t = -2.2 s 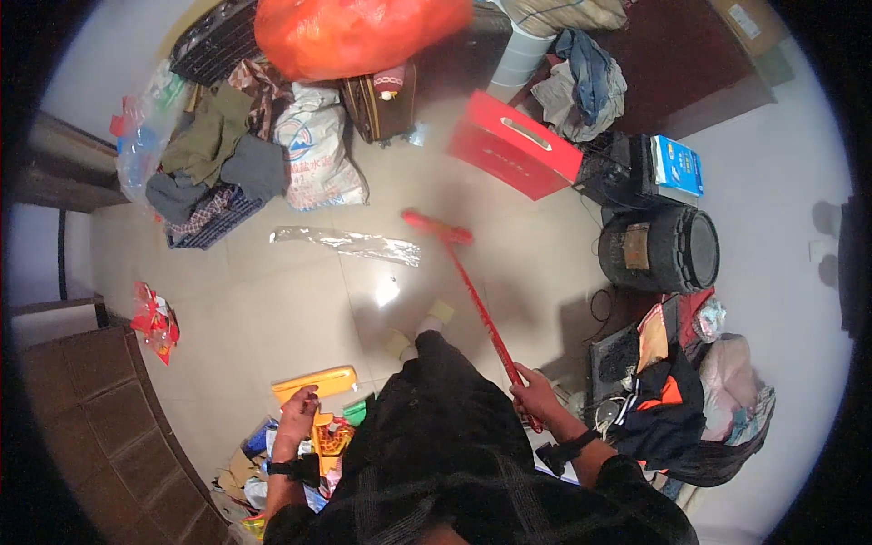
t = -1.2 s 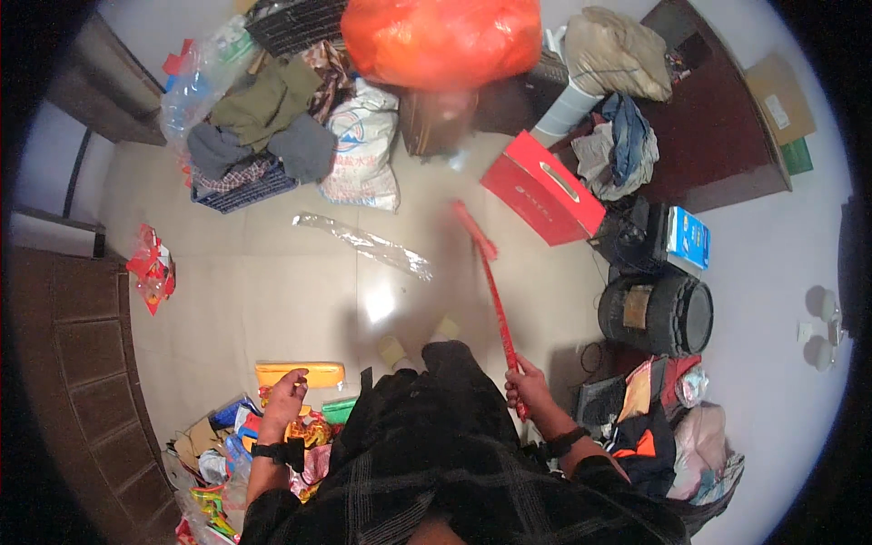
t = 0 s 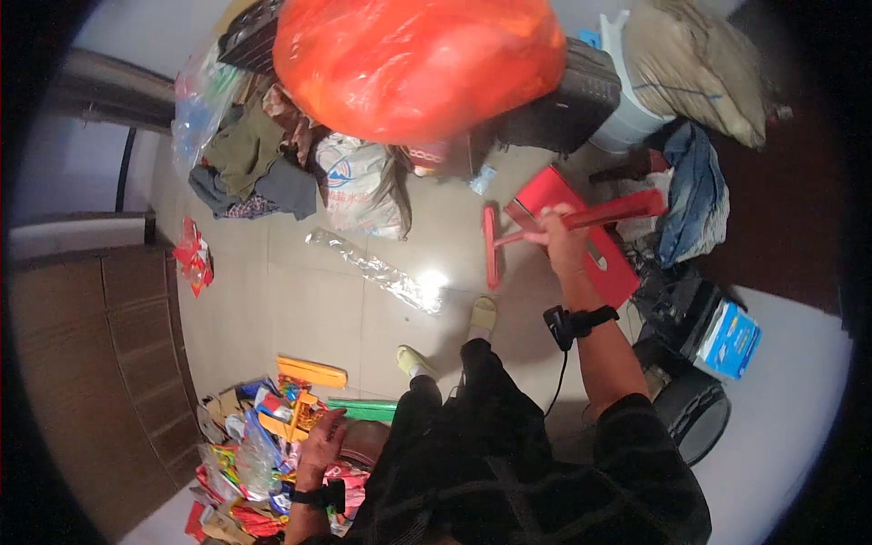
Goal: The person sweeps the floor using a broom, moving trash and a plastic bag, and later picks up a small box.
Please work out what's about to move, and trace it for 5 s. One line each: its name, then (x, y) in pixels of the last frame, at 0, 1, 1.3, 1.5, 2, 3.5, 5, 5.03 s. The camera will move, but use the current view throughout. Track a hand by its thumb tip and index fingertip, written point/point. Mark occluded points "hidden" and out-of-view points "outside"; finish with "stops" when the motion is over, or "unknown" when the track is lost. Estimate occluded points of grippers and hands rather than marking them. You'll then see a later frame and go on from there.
red broom: (525, 236) (482, 230) (510, 179) (507, 164) (484, 220) (388, 302) (364, 340) (356, 345)
small light blue packet: (482, 178) (447, 250) (360, 282) stops
left hand: (345, 424)/(341, 409) (365, 452)/(361, 439) (371, 457)/(368, 443) (379, 459)/(375, 449) (372, 443)/(368, 429) (394, 415)/(379, 401) (349, 427)/(338, 422) (340, 430)/(328, 424)
right hand: (539, 211)/(539, 218) (515, 204)/(519, 211) (529, 144)/(532, 151) (527, 110)/(530, 115) (504, 192)/(512, 200) (395, 346)/(400, 342) (385, 377)/(385, 371) (375, 380)/(376, 374)

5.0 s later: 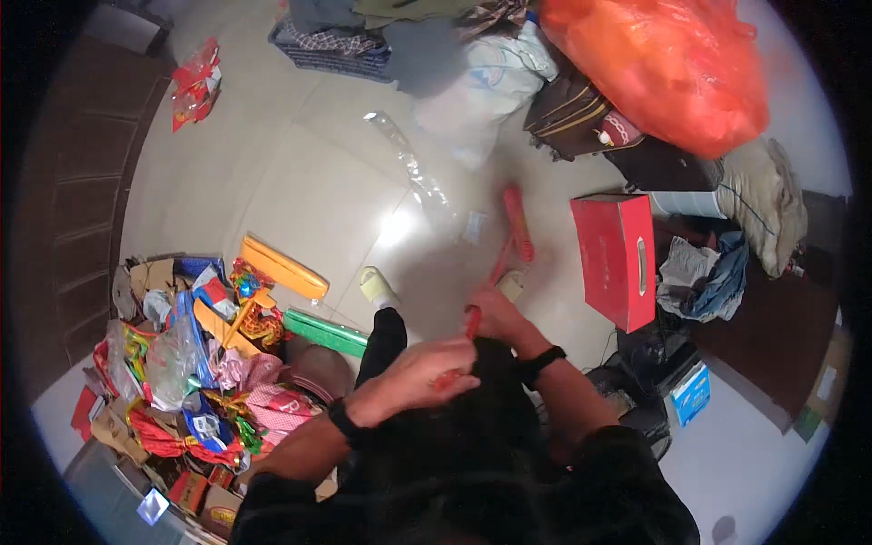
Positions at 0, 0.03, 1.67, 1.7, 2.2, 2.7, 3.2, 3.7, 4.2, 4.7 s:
red broom: (497, 268) (484, 270) (433, 304) (438, 301) (531, 284) (550, 237) (554, 231) (579, 240) (605, 261) (654, 297)
red gift box with handle: (616, 260) (616, 260) (616, 260) (616, 260) (616, 260) (634, 264) (619, 267) (606, 316) (580, 379) (593, 384)
left hand: (468, 380)/(455, 370) (452, 381)/(438, 371) (354, 424)/(332, 408) (351, 429)/(326, 409) (440, 333)/(419, 327) (578, 222)/(544, 236) (585, 195)/(575, 215) (625, 187)/(602, 194) (640, 254)/(615, 249) (696, 311)/(673, 310)
right hand: (470, 318)/(472, 311) (454, 318)/(457, 311) (365, 326)/(369, 314) (360, 324)/(363, 311) (581, 298)/(584, 292) (631, 274)/(642, 268) (618, 272)/(617, 271) (603, 330)/(602, 326) (566, 401)/(569, 398) (582, 363)/(595, 358)

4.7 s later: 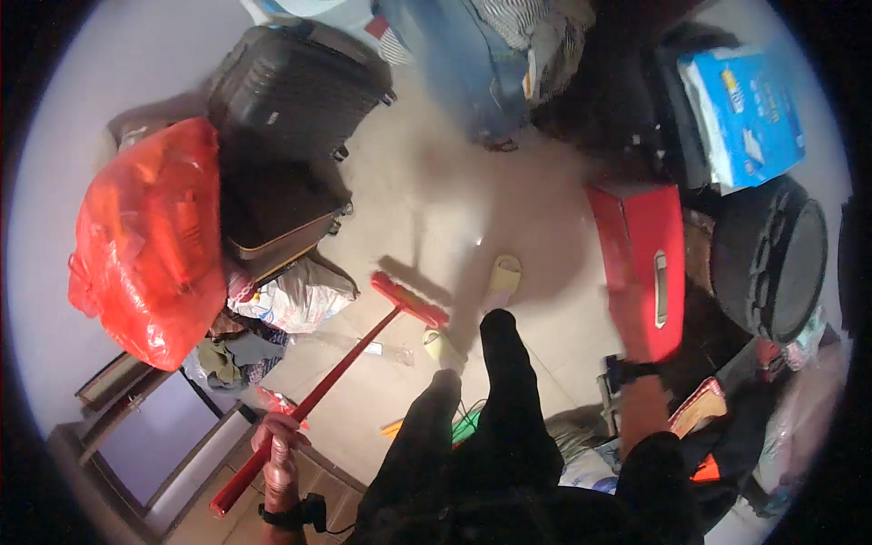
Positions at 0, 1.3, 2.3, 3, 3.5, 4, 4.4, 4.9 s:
red broom: (341, 368) (359, 338) (304, 246) (300, 293) (326, 370) (354, 455) (393, 488) (415, 524)
left hand: (279, 435)/(292, 440) (297, 474)/(313, 475) (252, 404)/(259, 409) (231, 457)/(246, 461) (252, 499)/(271, 502) (276, 517)/(297, 516) (286, 502)/(304, 504) (289, 502)/(306, 502)
right hand: (571, 296)/(581, 267) (381, 352)/(379, 350) (358, 278)/(355, 278) (342, 335)/(341, 335) (345, 399)/(346, 397) (365, 459)/(364, 455) (379, 477)/(379, 466) (386, 503)/(381, 493)

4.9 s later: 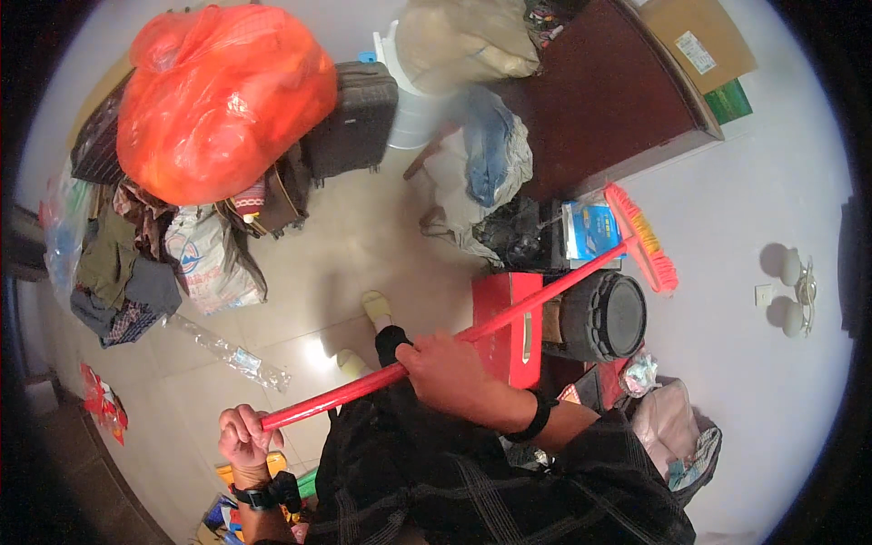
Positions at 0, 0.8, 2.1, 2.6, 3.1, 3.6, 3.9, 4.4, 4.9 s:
red broom: (484, 328) (428, 353) (374, 337) (348, 384) (406, 278) (412, 271) (422, 280) (421, 270) (425, 280)
black power cord with plug: (433, 226) (433, 226) (452, 301) (442, 309) (449, 282) (448, 292) (441, 286) stops
left hand: (226, 424)/(244, 436) (178, 431)/(192, 448) (274, 315)/(278, 341) (230, 345)/(237, 375) (387, 258)/(385, 255) (442, 277)/(439, 261) (456, 282)/(453, 269) (454, 275)/(452, 267) (464, 278)/(457, 268)
right hand: (415, 369)/(412, 357) (465, 337)/(464, 331) (463, 297)/(465, 294) (444, 302)/(444, 306) (465, 277)/(460, 270) (471, 283)/(469, 274) (465, 278)/(464, 273) (469, 274)/(467, 272) (470, 271)/(471, 271)

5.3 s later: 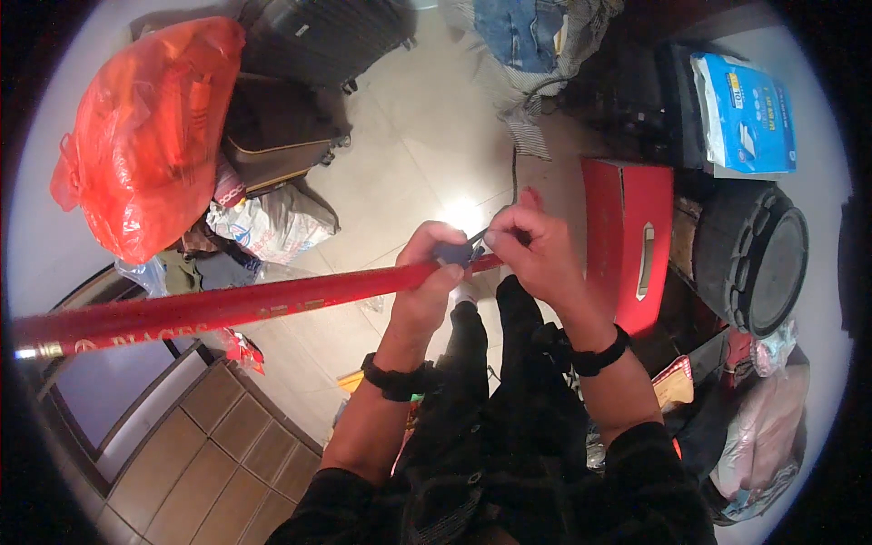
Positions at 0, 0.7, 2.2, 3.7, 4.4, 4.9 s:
red broom: (381, 281) (363, 254) (341, 258) (356, 305) (398, 257) (300, 199)
black power cord with plug: (471, 244) (463, 240) (498, 142) stops
left hand: (457, 267)/(455, 240) (427, 252)/(434, 238) (323, 232)/(325, 201) (268, 411)/(273, 404) (307, 341)/(306, 342) (210, 346)/(221, 355)
right hand: (491, 238)/(493, 240) (478, 224)/(481, 227) (403, 319)/(395, 306) (374, 316)/(377, 312) (422, 264)/(425, 262) (334, 247)/(333, 242)

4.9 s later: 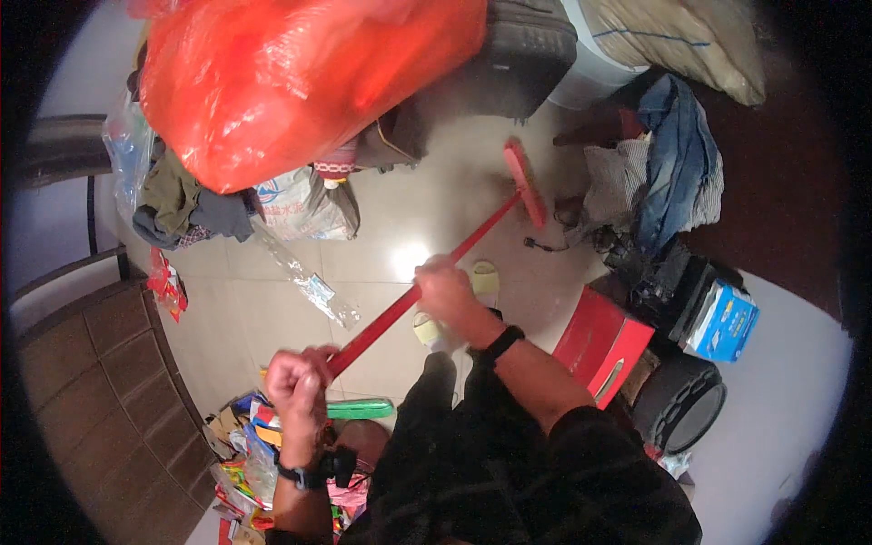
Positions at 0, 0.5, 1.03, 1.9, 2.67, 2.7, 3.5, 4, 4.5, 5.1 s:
red broom: (463, 248) (462, 205) (468, 202) (442, 245) (430, 217) (432, 215) (422, 272) (390, 273) (426, 246) (440, 273)
left hand: (311, 369)/(304, 375) (334, 266)/(333, 273) (370, 299)/(371, 308) (369, 424)/(370, 424) (387, 365)/(386, 365) (389, 349)/(388, 349) (366, 414)/(367, 416) (330, 414)/(331, 418) (383, 379)/(373, 356) (393, 447)/(386, 414)
right hand: (425, 288)/(424, 282) (430, 247)/(427, 241) (450, 247)/(446, 242) (434, 323)/(433, 320) (438, 278)/(439, 277) (438, 267)/(438, 266) (427, 331)/(428, 329) (396, 337)/(398, 335) (428, 296)/(428, 292) (421, 351)/(421, 345)

